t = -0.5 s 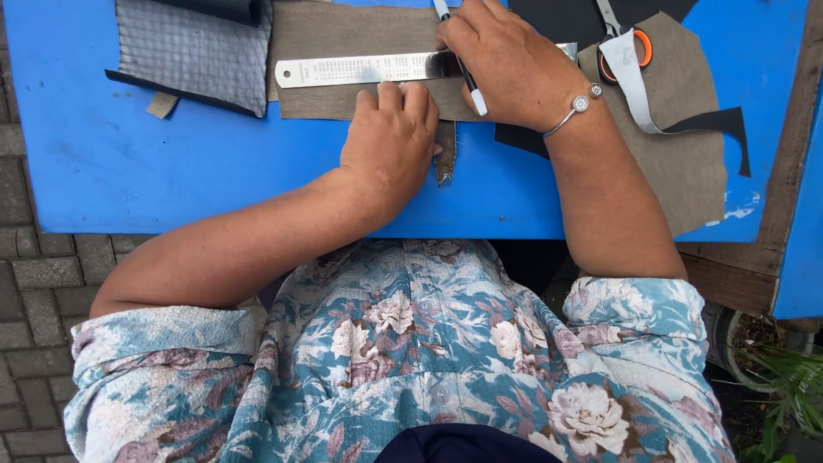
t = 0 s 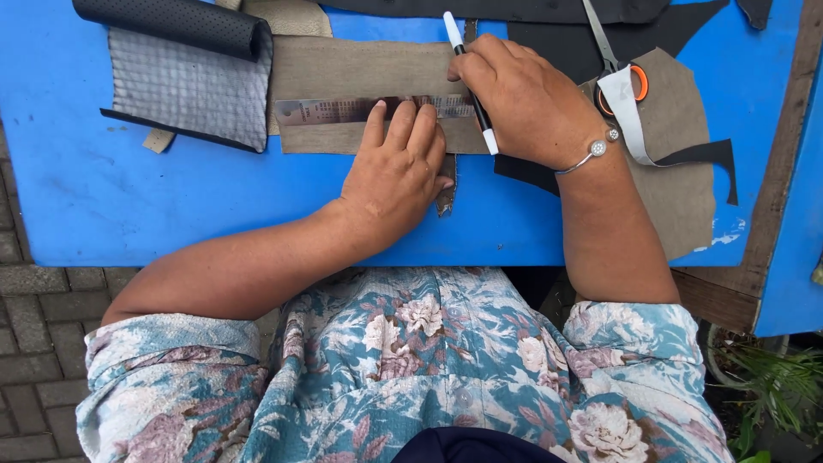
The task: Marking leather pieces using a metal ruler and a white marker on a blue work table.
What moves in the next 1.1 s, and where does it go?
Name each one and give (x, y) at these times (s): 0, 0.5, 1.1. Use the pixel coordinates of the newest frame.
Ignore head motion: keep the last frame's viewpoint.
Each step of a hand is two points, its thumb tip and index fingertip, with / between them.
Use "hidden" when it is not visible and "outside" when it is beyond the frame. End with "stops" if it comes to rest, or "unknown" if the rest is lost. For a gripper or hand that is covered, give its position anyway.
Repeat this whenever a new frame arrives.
metal ruler: (424, 107) (425, 106) (475, 90)
black marker with white ends: (471, 84) (479, 103) (526, 88)
left hand: (451, 180)/(437, 123) (453, 182)/(438, 126) (468, 197)/(459, 124)
right hand: (484, 96)/(456, 74) (489, 99)/(465, 93) (534, 81)/(507, 69)

